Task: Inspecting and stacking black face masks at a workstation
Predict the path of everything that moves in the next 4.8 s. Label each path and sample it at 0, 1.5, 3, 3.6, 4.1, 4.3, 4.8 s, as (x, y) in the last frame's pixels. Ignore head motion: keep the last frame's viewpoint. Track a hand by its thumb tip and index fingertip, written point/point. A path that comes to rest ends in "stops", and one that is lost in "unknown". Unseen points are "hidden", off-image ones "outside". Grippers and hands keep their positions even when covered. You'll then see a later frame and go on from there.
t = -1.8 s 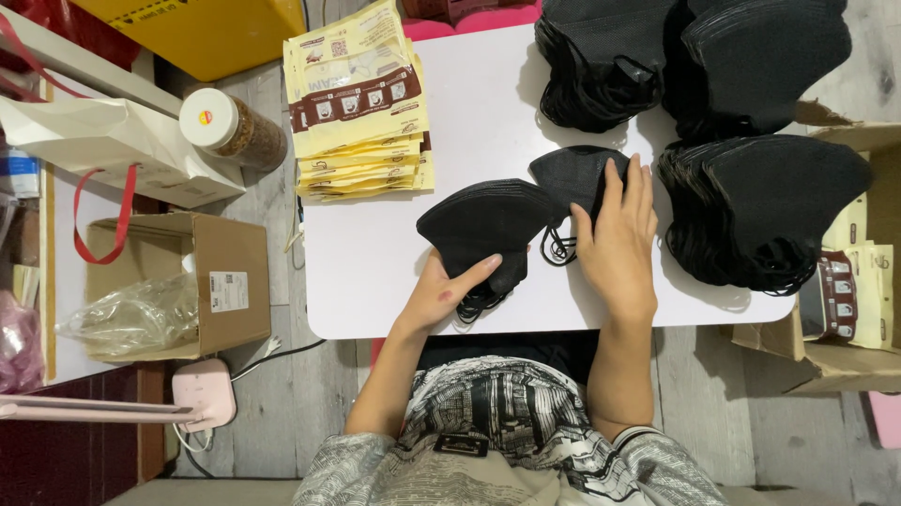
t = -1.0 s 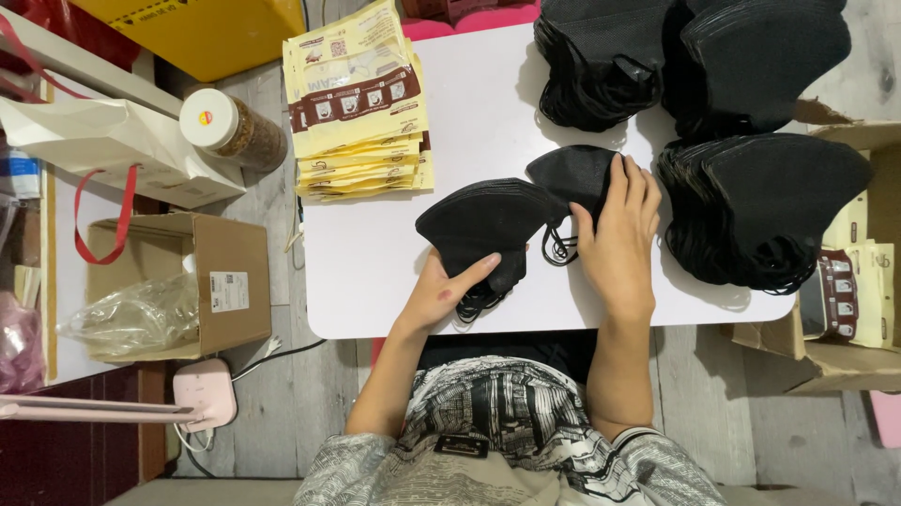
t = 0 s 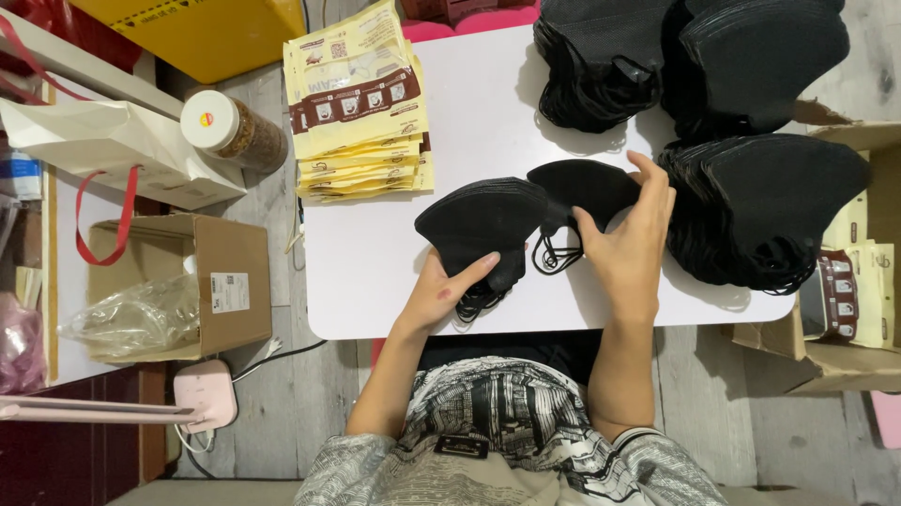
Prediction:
single black face mask: (583, 193) (590, 216) (589, 218) (587, 218) (588, 218) (592, 219) (597, 237)
right hand: (577, 215)/(632, 152) (616, 194)/(620, 190) (624, 192)/(622, 189) (622, 189)/(622, 188) (623, 192)/(622, 189) (628, 193)/(628, 190) (657, 211)/(649, 211)

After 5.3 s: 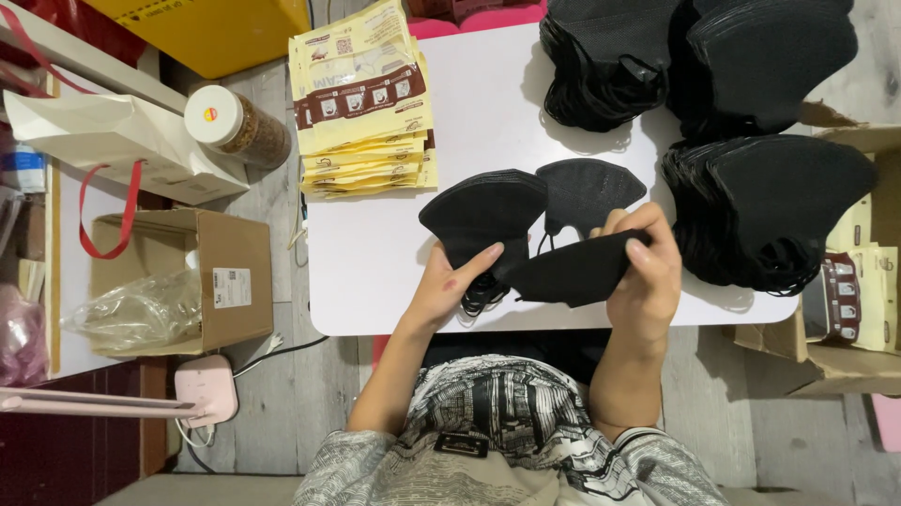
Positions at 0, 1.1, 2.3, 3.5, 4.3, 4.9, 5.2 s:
stack of black face masks: (484, 224) (495, 218) (495, 237) stops
single black face mask: (577, 268) (493, 254) (495, 241) hidden hidden hidden hidden
left hand: (507, 246)/(502, 227) (511, 251)/(503, 229) (493, 273)/(490, 246) (509, 280)/(504, 236) (507, 267)/(508, 235) (511, 275)/(502, 239) (511, 262)/(507, 235)
right hand: (634, 246)/(621, 241) (541, 236)/(558, 232) (536, 212)/(562, 217) (540, 215)/(578, 179) (528, 236)/(532, 207) (525, 233)/(534, 211) (528, 228)/(536, 206)

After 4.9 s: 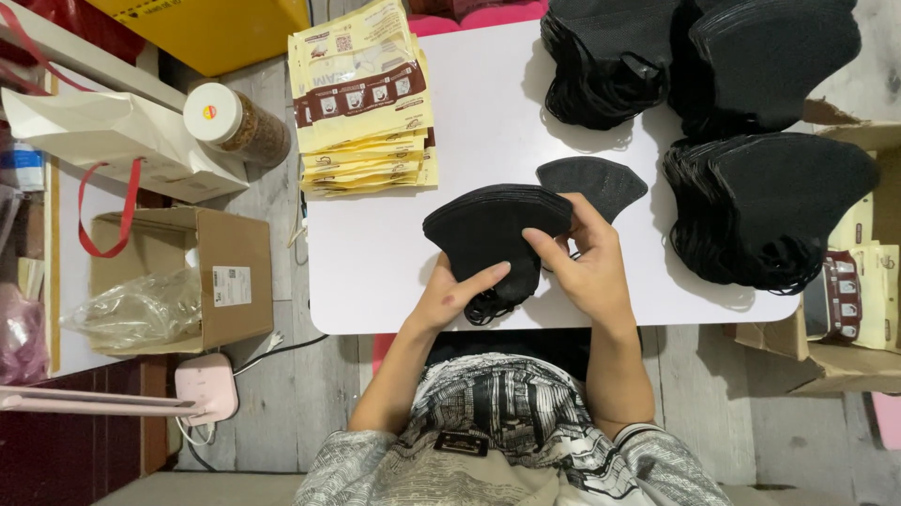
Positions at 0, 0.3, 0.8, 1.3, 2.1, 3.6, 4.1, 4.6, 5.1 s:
stack of black face masks: (496, 238) (498, 234) (493, 230) (482, 221) stops
single black face mask: (594, 184) (594, 184) (594, 184) (594, 184) (580, 191) (578, 194) (579, 204) (575, 211) (573, 207)
left hand: (513, 274)/(503, 238) (512, 261)/(508, 233) (511, 252)/(506, 235) (505, 236)/(486, 228) (509, 240)/(497, 230) stops
right hand: (527, 231)/(535, 210) (529, 226)/(538, 204) (529, 226)/(546, 185) (590, 185)/(600, 177) (586, 198)/(600, 173) (574, 216)/(603, 165) (574, 216)/(598, 179) (575, 215)/(588, 207) (573, 224)/(595, 220)

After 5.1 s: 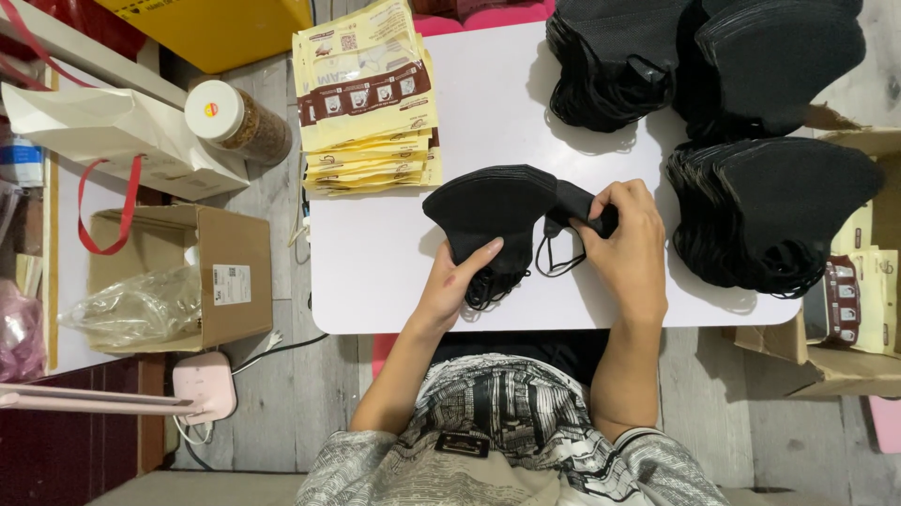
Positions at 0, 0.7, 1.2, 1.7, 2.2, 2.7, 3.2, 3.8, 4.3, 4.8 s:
single black face mask: (579, 207) (569, 225) (573, 221) (576, 221) (594, 210) (597, 232) (596, 256) (565, 291) (516, 305) (503, 274)
left hand: (507, 238)/(498, 226) (506, 235)/(493, 225) (506, 232)/(487, 223) (505, 232)/(488, 221) (507, 230)/(488, 222) (506, 233)/(493, 224) (507, 235)/(494, 228) (508, 236)/(497, 227) (513, 241)/(501, 230) (522, 266)/(511, 236)
right hand: (577, 224)/(598, 220) (578, 204)/(593, 200) (578, 196)/(585, 197) (595, 192)/(596, 193) (630, 193)/(631, 203) (646, 213)/(639, 223) (645, 233)/(635, 235) (599, 272)/(583, 264) (554, 286)/(538, 287) (541, 249)/(551, 242)

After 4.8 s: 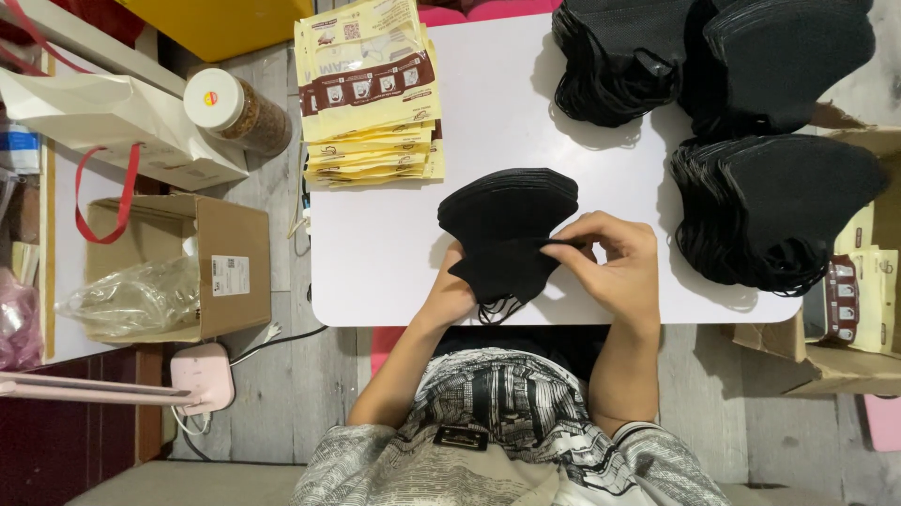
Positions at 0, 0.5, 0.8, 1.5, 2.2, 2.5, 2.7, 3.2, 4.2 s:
stack of black face masks: (505, 215) (508, 222) (511, 222) (514, 230) (513, 233) (513, 238) (518, 254) (524, 278) (532, 245)
single black face mask: (504, 268) (518, 292) (533, 325) (514, 240) hidden hidden hidden hidden hidden
left hand: (523, 261)/(512, 231) (523, 251)/(509, 237) (523, 246)/(512, 233) (511, 260)/(501, 236) (508, 276)/(498, 245) (508, 283)/(493, 249) (496, 310)/(498, 270) (527, 320)/(528, 258) (522, 270)/(520, 226)
right hand: (543, 244)/(554, 237) (545, 274)/(564, 272) (552, 291)/(570, 281) (549, 213)/(573, 219) (549, 201)/(597, 203) (549, 215)/(592, 171) (551, 234)/(609, 181) (534, 291)/(577, 217) (501, 271)/(547, 177)

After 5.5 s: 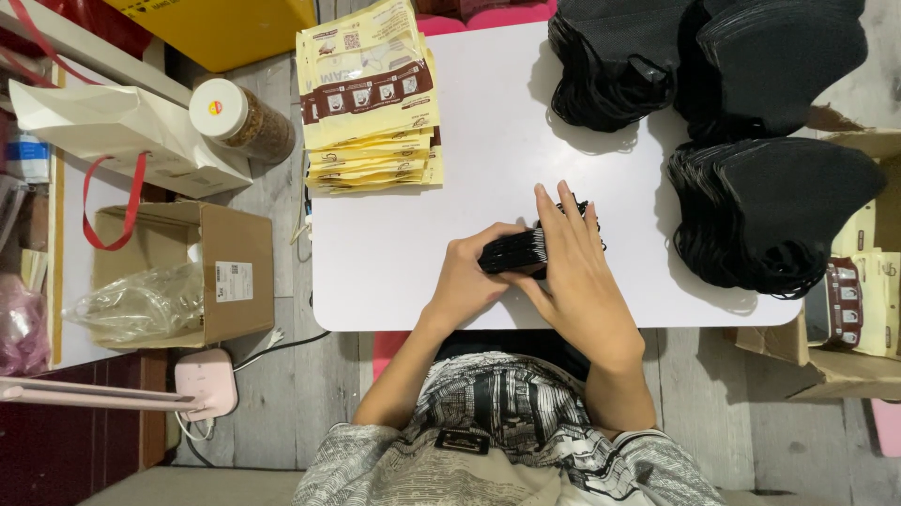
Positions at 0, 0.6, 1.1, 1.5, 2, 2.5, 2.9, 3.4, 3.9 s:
stack of black face masks: (531, 249) (532, 260) (523, 261) (524, 255) (518, 270) (506, 243) (508, 237) (542, 233) (580, 213)
left hand: (520, 273)/(528, 237) (526, 273)/(527, 248) (534, 281)/(522, 259) (502, 257)/(500, 225) (537, 286)/(513, 254) (477, 234)/(473, 220) (469, 223)/(476, 214) (429, 215)/(464, 176) (373, 133)/(376, 114)
right hand: (508, 279)/(537, 188) (535, 279)/(535, 225) (534, 266)/(542, 247) (536, 258)/(547, 245) (506, 294)/(504, 236) (494, 256)/(518, 239) (491, 254)/(505, 237) (520, 244)/(545, 239) (563, 225)/(578, 210)

